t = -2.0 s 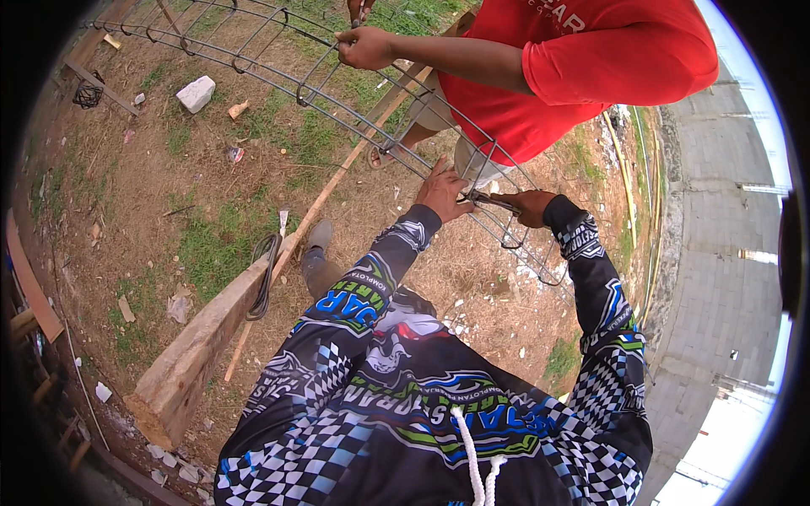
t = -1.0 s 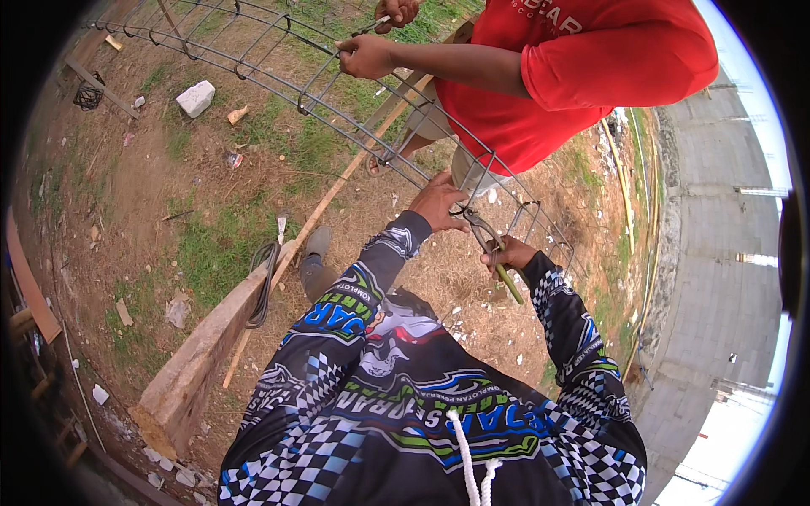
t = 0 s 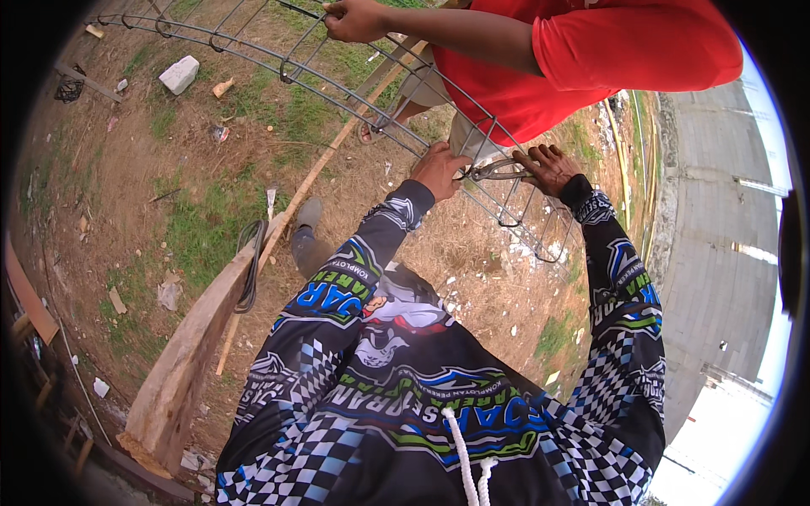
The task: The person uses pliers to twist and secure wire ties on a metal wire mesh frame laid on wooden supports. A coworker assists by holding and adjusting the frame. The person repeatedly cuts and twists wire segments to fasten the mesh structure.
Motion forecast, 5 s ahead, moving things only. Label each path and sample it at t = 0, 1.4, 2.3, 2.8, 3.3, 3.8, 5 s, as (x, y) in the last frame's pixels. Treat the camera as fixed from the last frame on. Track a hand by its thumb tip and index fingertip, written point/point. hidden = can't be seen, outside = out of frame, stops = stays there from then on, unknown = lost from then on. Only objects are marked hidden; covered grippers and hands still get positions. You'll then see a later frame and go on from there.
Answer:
pliers with yellow-green handles: (504, 171) (498, 201) (468, 235) (460, 228) (466, 234) (460, 235) (442, 228)
left hand: (457, 183)/(469, 162) (453, 175)/(465, 158) (484, 207)/(481, 215) (476, 211)/(474, 219) (482, 202)/(476, 220) (477, 197)/(471, 216) (445, 181)/(452, 201)
right hand: (525, 183)/(516, 154) (503, 223)/(520, 234) (452, 271)/(469, 263) (445, 264)/(442, 264) (454, 267)/(471, 269) (443, 265)/(462, 267) (442, 252)/(428, 257)

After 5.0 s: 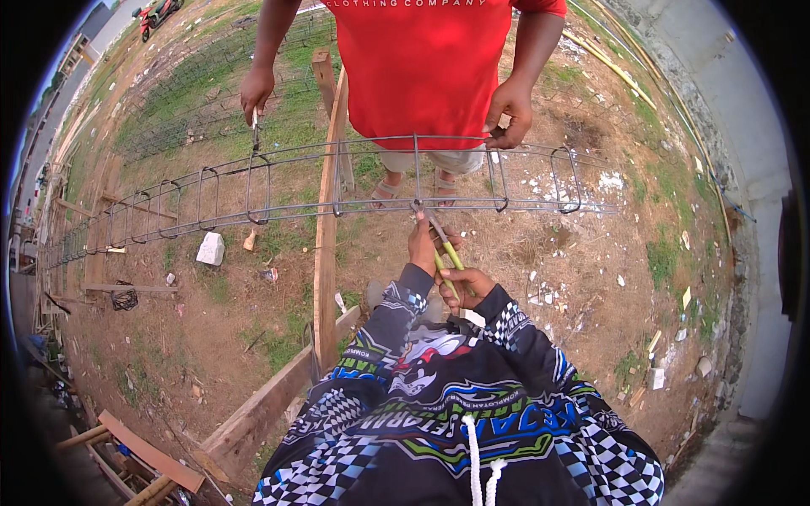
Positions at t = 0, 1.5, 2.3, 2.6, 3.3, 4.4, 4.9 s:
pliers with yellow-green handles: (440, 249) (344, 286) (331, 288) stops
short piece of thin tie wire: hidden hidden (341, 288) (378, 261) (447, 272) (460, 265) (437, 277)
left hand: (415, 213)/(439, 222) (290, 319)/(297, 309) (315, 281)/(321, 274) (369, 259)/(371, 259) (439, 274)/(439, 293) (432, 230)/(421, 211) (424, 262)/(429, 262)
right hand: (446, 270)/(439, 281) (364, 295)/(367, 284) (359, 292)/(346, 279) (387, 260)/(382, 229) (456, 274)/(460, 263) (470, 266)/(460, 267) (449, 294)/(442, 300)

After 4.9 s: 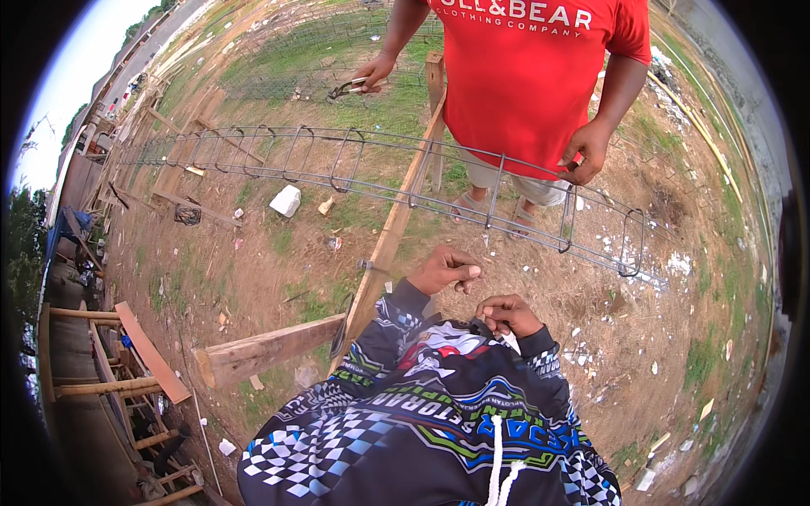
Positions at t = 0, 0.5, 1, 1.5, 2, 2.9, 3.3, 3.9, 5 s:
short piece of thin tie wire: (480, 291) (406, 246) (408, 223) (399, 213) (408, 205) (422, 195) (426, 213) (414, 213) hidden
left hand: (473, 272)/(477, 274) (392, 200)/(385, 194) (403, 184)/(402, 200) (399, 197)/(404, 196) (401, 203)/(403, 199) (416, 194)/(406, 202) (419, 195)/(408, 201) (413, 196)/(410, 203) (420, 205)/(417, 200)
right hand: (485, 311)/(477, 315) (415, 242)/(408, 247) (413, 229)/(411, 228) (397, 224)/(395, 223) (408, 212)/(404, 213) (423, 193)/(433, 195) (429, 225)/(442, 217) (418, 221)/(415, 230) (372, 272)/(366, 257)

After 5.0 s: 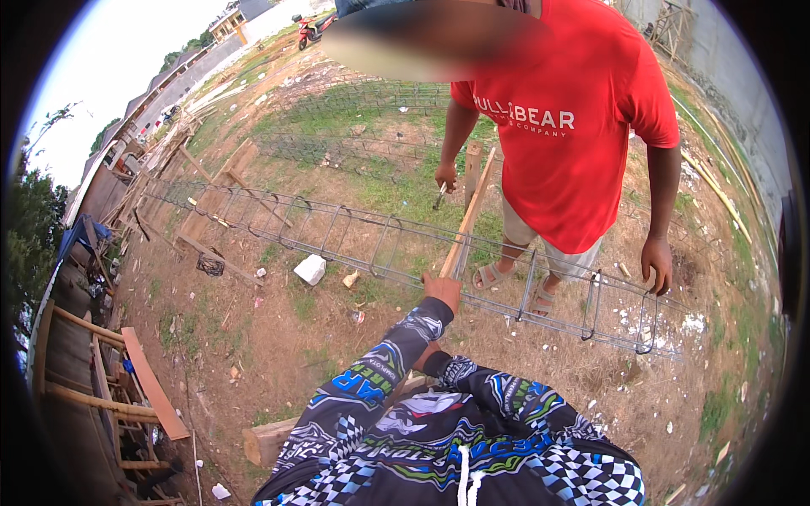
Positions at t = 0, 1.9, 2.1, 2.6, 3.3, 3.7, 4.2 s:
pliers with yellow-green handles: hidden (444, 346) (446, 343) (441, 339) (456, 345) (463, 340) (488, 323)
left hand: (451, 298)/(448, 294) (437, 310)/(437, 306) (439, 310)/(439, 306) (437, 311)/(436, 307) (458, 302)/(462, 311) (462, 305)/(465, 313) (468, 293)/(480, 308)
right hand: (400, 359)/(395, 344) (436, 344)/(438, 326) (436, 337)/(437, 329) (430, 334)/(429, 331) (440, 338)/(440, 342) (461, 368)/(474, 350) (505, 341)/(507, 327)

